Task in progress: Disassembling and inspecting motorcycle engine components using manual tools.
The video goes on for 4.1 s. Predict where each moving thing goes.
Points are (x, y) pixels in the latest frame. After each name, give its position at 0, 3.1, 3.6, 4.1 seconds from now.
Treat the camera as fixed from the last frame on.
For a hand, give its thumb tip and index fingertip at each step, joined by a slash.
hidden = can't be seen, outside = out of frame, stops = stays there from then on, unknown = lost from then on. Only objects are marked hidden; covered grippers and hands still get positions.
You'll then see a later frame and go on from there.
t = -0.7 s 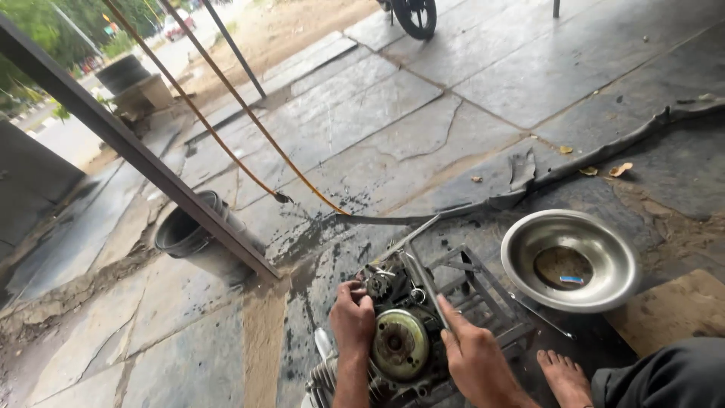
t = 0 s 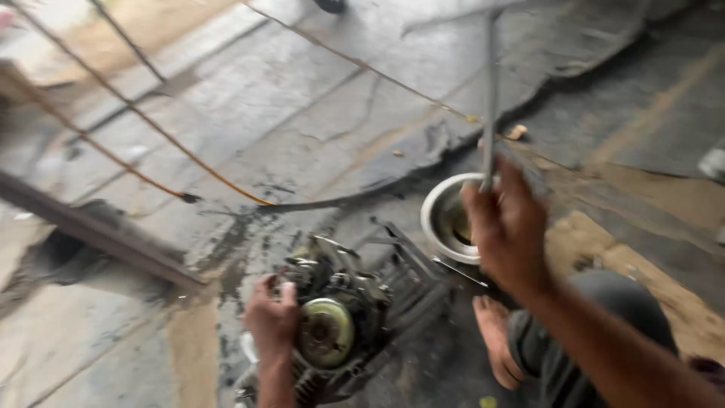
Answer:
right hand: (472, 188)/(484, 149) (598, 353)/(625, 359) unknown

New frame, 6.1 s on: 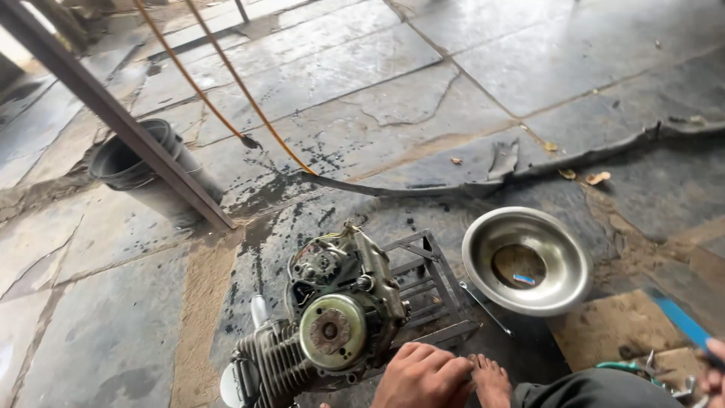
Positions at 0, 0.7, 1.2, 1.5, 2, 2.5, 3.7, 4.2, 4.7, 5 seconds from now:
steel T-handle socket wrench: hidden (449, 211) (494, 214) (516, 216) (540, 248) (429, 255) (510, 244) (497, 250) stops
flat blue metal blade tool: (683, 322) (388, 244) (375, 233) (374, 234) (372, 234) (377, 235) (370, 243) (376, 248) stops
left hand: (468, 386)/(465, 364) (402, 236)/(405, 220) (402, 234)/(380, 232) (405, 237)/(386, 236) (402, 238)/(383, 235) (402, 238)/(385, 238) (408, 247)/(386, 243) (413, 254)/(389, 251) stops
right hand: (702, 323)/(699, 339) (449, 233)/(446, 249) (498, 227)/(485, 245) (509, 231)/(494, 235) (521, 271)/(520, 256) (444, 289)/(442, 254) (506, 281)/(513, 242) (494, 288)/(503, 248) stops

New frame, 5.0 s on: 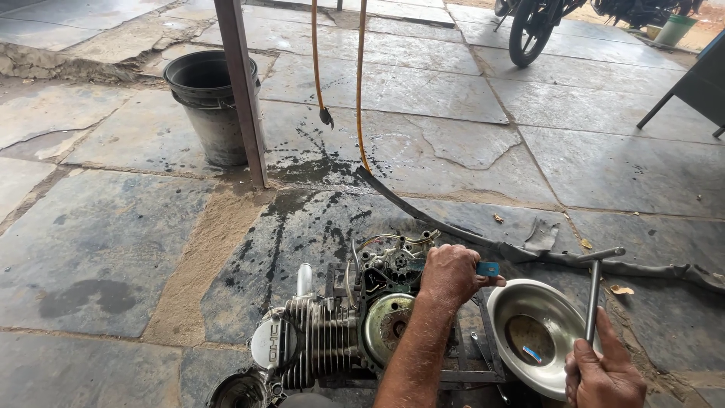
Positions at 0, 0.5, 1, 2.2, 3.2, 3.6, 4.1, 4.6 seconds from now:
steel T-handle socket wrench: (591, 313) (596, 313) (582, 312) (575, 316) (463, 304) (466, 299) (463, 295) (458, 300)
flat blue metal blade tool: (462, 267) (463, 267) (463, 268) (482, 273) (374, 239) (383, 242) stops
left hand: (504, 290)/(473, 278) (505, 287)/(473, 278) (506, 287)/(474, 278) (511, 287)/(480, 279) (383, 242)/(373, 233) (393, 247)/(386, 250) (392, 247)/(385, 249) (391, 251)/(383, 245)
right hand: (578, 347)/(596, 313) (581, 347)/(600, 313) (571, 349)/(587, 316) (556, 346)/(572, 319) (452, 321)/(467, 295) (458, 317)/(467, 289) (460, 316)/(470, 288) (455, 322)/(466, 292)

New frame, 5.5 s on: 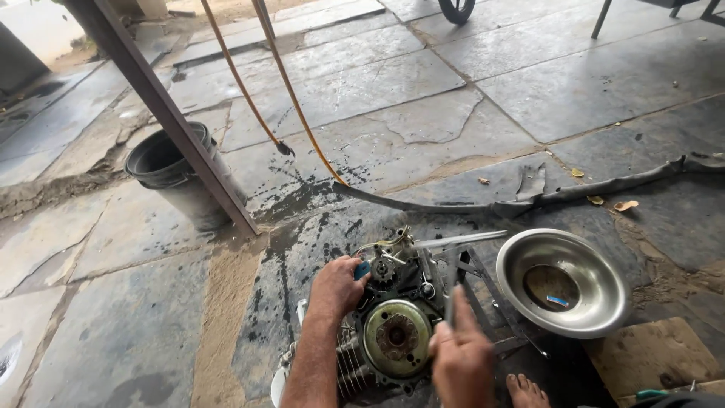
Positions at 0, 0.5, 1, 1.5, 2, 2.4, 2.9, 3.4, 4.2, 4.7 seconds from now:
steel T-handle socket wrench: (450, 297) (431, 302) (416, 305) (541, 278) (597, 295) (594, 298) (576, 299) (570, 302) (437, 300) (437, 300)
flat blue metal blade tool: (361, 270) (359, 270) (359, 266) (359, 265) (378, 346) (388, 354) (359, 324) (395, 368) hidden hidden
left hand: (368, 274)/(361, 266) (366, 273)/(360, 263) (370, 278)/(360, 267) (379, 281)/(361, 265) (420, 384)/(364, 308) (435, 362)/(359, 356) (369, 381)/(409, 303) (430, 373)/(356, 331) (379, 329)/(357, 350) (379, 337)/(353, 331)
right hand: (436, 326)/(449, 292) (424, 327)/(441, 293) (412, 330)/(429, 296) (535, 314)/(544, 271) (586, 339)/(594, 294) (576, 334)/(584, 292) (576, 358)/(581, 317) (576, 359)/(572, 317) (411, 363)/(424, 324) (409, 333)/(412, 304)

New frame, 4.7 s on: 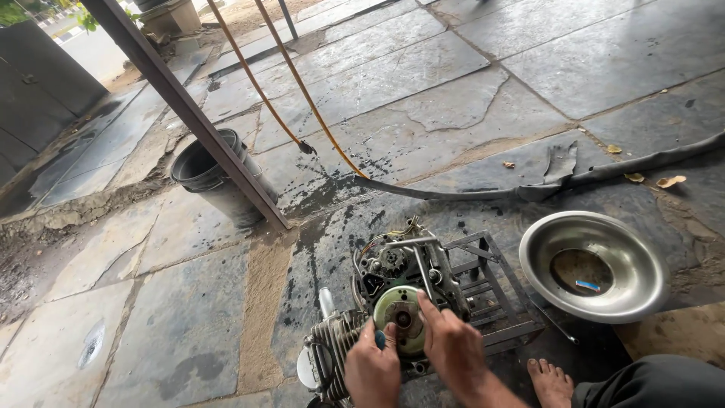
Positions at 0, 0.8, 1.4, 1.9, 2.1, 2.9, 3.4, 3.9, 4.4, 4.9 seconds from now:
steel T-handle socket wrench: (426, 278) (488, 255) (469, 245) (459, 254) (456, 258) (470, 231) (459, 250) (475, 221) (458, 253) (458, 256)
flat blue metal blade tool: hidden (375, 352) (356, 276) (377, 262) stops
left hand: (390, 321)/(368, 315) (395, 336)/(380, 363) (378, 273)/(363, 264) (391, 265)/(384, 252) stops
right hand: (422, 317)/(424, 290) (490, 286)/(485, 278) (496, 290)/(489, 266) (489, 304)/(479, 271) (488, 307)/(478, 274) (495, 292)/(487, 258) (497, 287)/(486, 259) (510, 284)/(497, 253) (502, 286)/(490, 255) (496, 300)/(488, 265)

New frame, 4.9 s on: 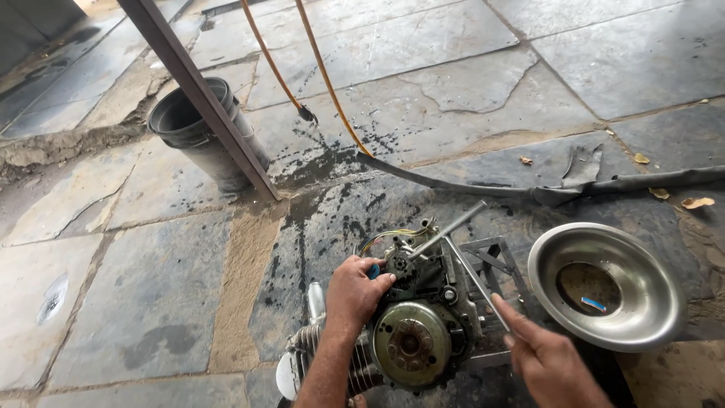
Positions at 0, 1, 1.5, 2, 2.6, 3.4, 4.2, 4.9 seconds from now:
steel T-handle socket wrench: (476, 281) (484, 268) (481, 278) (479, 284) (492, 267) (472, 285) (494, 263) (497, 261)

